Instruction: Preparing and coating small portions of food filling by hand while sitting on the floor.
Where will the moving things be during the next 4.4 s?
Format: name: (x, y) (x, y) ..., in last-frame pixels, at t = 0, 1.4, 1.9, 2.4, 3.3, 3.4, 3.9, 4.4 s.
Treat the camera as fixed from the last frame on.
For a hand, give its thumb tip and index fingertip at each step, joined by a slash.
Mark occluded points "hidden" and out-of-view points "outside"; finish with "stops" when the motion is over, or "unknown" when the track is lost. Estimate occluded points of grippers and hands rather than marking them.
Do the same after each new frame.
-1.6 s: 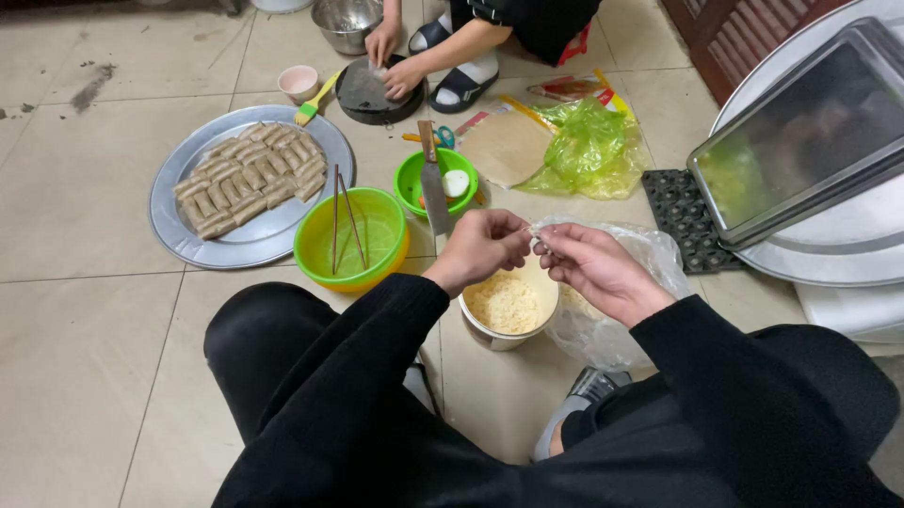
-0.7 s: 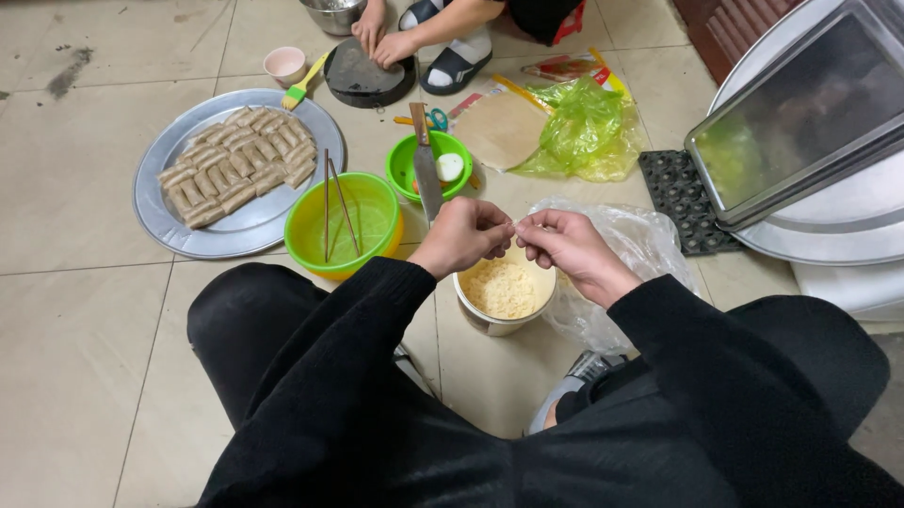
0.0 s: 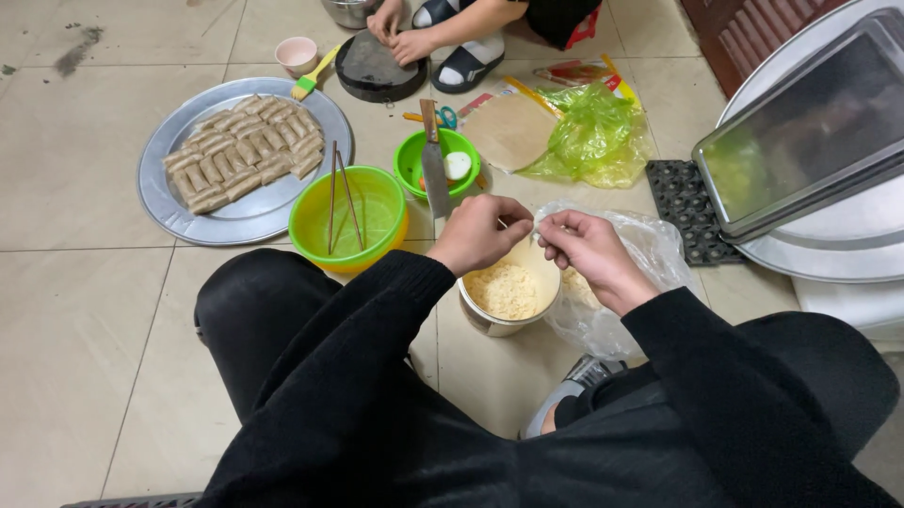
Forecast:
small clump of pale crumbly food: (537, 233) (539, 226) hidden hidden (553, 242) (552, 245) (557, 242) (546, 244)
left hand: (520, 227)/(524, 222) (526, 228)/(523, 231) (523, 215)/(520, 224) (517, 197)/(517, 207) (523, 239)/(523, 232) (526, 238)/(527, 223) (521, 232)/(521, 231) (519, 220)/(520, 220)
right hand: (545, 228)/(540, 230) (543, 230)/(539, 230) (554, 227)/(549, 233) (562, 232)/(559, 240) (553, 209)/(536, 228) (553, 208)/(533, 232) (570, 198)/(540, 218) (543, 239)/(534, 218)

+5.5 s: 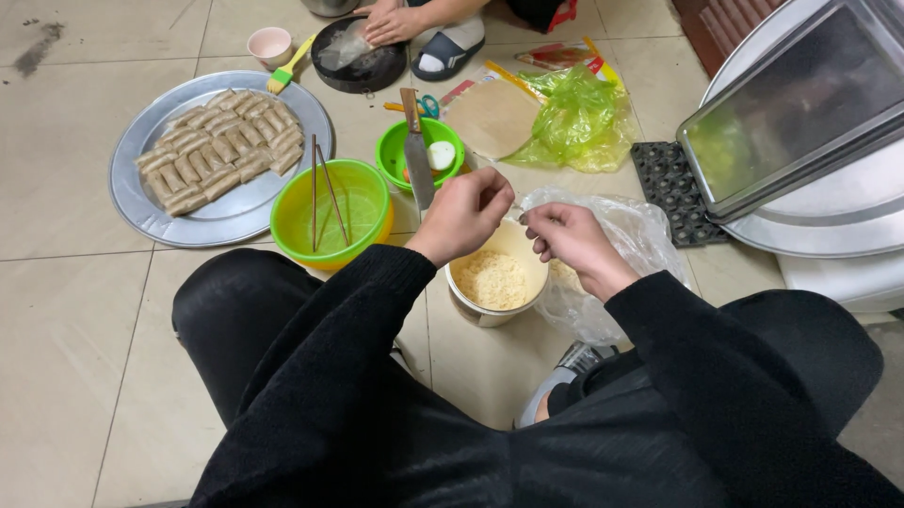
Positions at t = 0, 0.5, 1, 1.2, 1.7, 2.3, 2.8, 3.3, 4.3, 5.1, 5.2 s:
left hand: (506, 196)/(505, 201) (510, 209)/(508, 208) (508, 222)/(508, 219) (507, 215)/(506, 212) (506, 216)/(509, 214) (502, 200)/(504, 207) (516, 227)/(516, 219) (505, 215)/(503, 216) stops
right hand: (529, 220)/(523, 222) (543, 210)/(536, 214) (527, 219)/(521, 226) (535, 219)/(531, 226) (523, 222)/(518, 221) (534, 218)/(530, 225) (551, 184)/(525, 200) (529, 220)/(521, 205) (522, 219)/(519, 220) stops

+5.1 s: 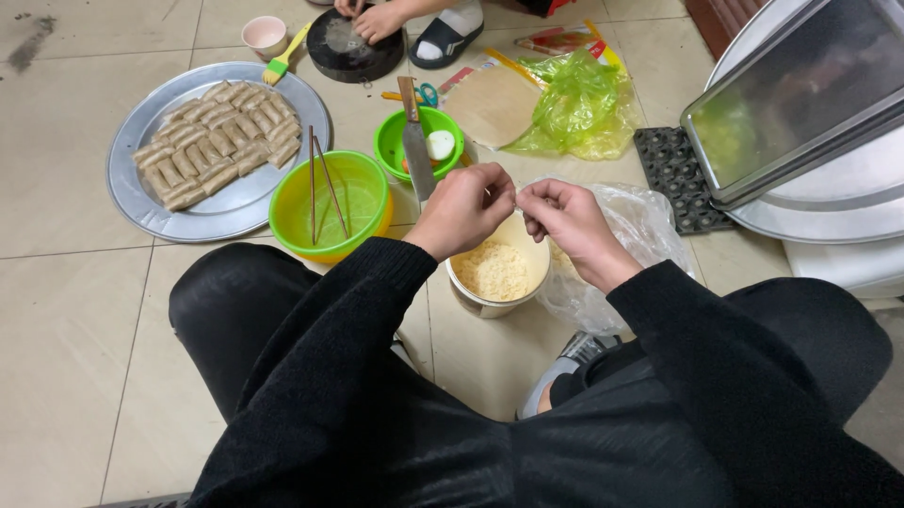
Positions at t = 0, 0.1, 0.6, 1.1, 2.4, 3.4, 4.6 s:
left hand: (507, 199)/(502, 201) (507, 199)/(502, 201) (505, 188)/(502, 193) (511, 203)/(508, 201) (516, 224)/(513, 213) (509, 198)/(508, 198) (501, 182)/(501, 181)

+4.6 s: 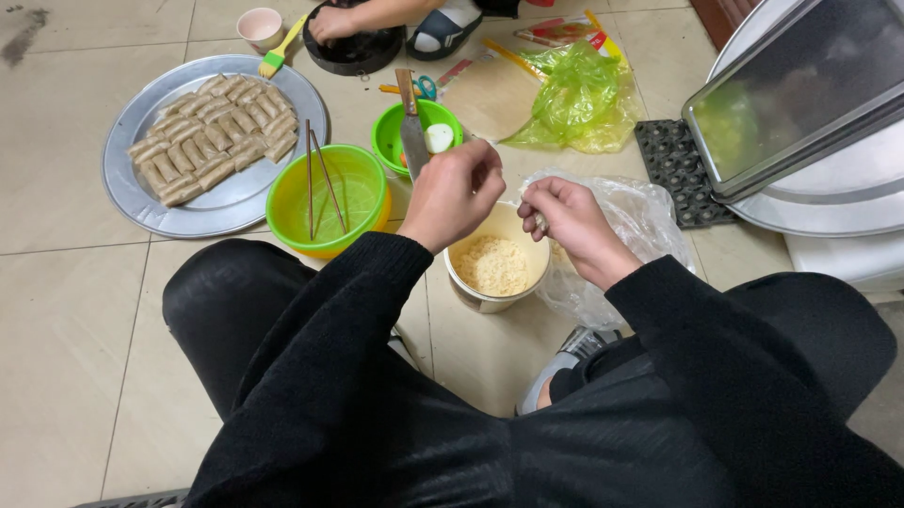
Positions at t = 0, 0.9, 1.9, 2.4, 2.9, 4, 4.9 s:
small clump of pale crumbly food: (540, 222) (534, 217) (550, 208) (552, 208) (541, 213) (533, 218) (533, 224)
left hand: (497, 180)/(496, 179) (513, 194)/(507, 192) (512, 193)/(507, 193) (509, 189)/(501, 197) (509, 192)/(505, 189) stops
right hand: (524, 192)/(521, 199) (523, 188)/(522, 190) (543, 175)/(538, 179) (549, 173)/(549, 177) (531, 179)/(526, 183) (527, 180)/(518, 190) (522, 191)/(518, 200)

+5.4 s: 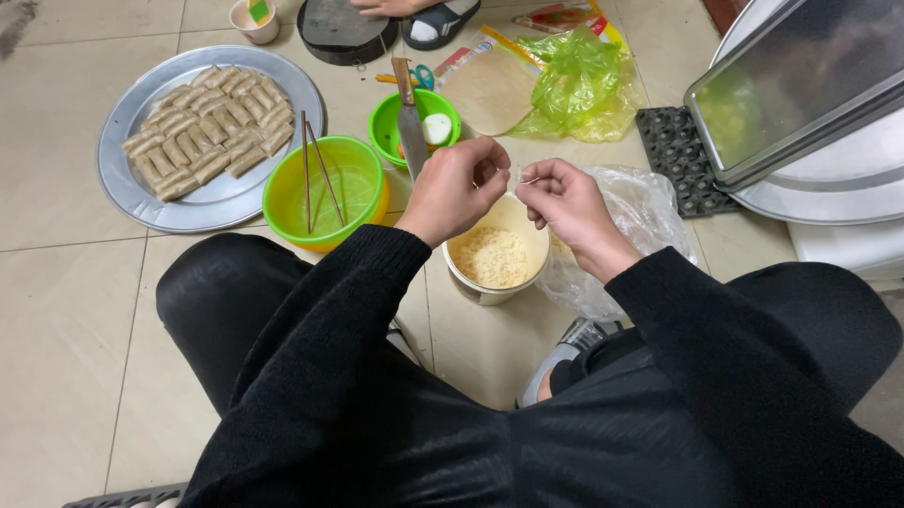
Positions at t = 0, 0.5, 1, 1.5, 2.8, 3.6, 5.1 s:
small clump of pale crumbly food: (533, 183) (546, 207) (527, 203) (516, 196) (515, 190) stops
left hand: (500, 180)/(500, 173) (506, 182)/(505, 179) (523, 207)/(519, 196) (508, 180)/(507, 184) (506, 181)/(504, 180) (505, 187)/(500, 187) (513, 189)/(506, 190)
right hand: (519, 190)/(523, 181) (547, 155)/(523, 175) (557, 150)/(522, 162) (522, 188)/(518, 169) (518, 180)/(516, 184) stops

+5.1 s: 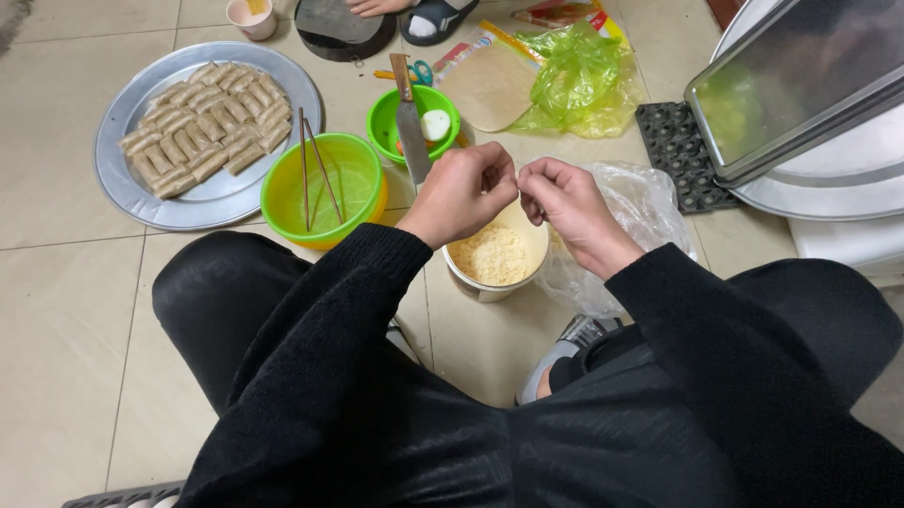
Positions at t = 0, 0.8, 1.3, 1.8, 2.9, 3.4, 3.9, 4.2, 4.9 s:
small clump of pale crumbly food: (518, 182) (519, 172) (513, 179) hidden (512, 188) (526, 205) (520, 190) (536, 187) (518, 198)
left hand: (511, 186)/(504, 187) (507, 178)/(505, 175) (504, 170)/(508, 172) (507, 176)/(507, 179) (508, 196)/(503, 188) (518, 204)/(519, 193) (507, 183)/(506, 182) (506, 185)/(502, 182) (510, 192)/(510, 192)
right hand: (519, 183)/(518, 186) (525, 173)/(522, 177) (522, 179)/(518, 184) (524, 179)/(521, 184) (518, 190)/(528, 182) (551, 144)/(521, 161) (525, 181)/(520, 171) (539, 177)/(538, 164) (525, 187)/(523, 166)

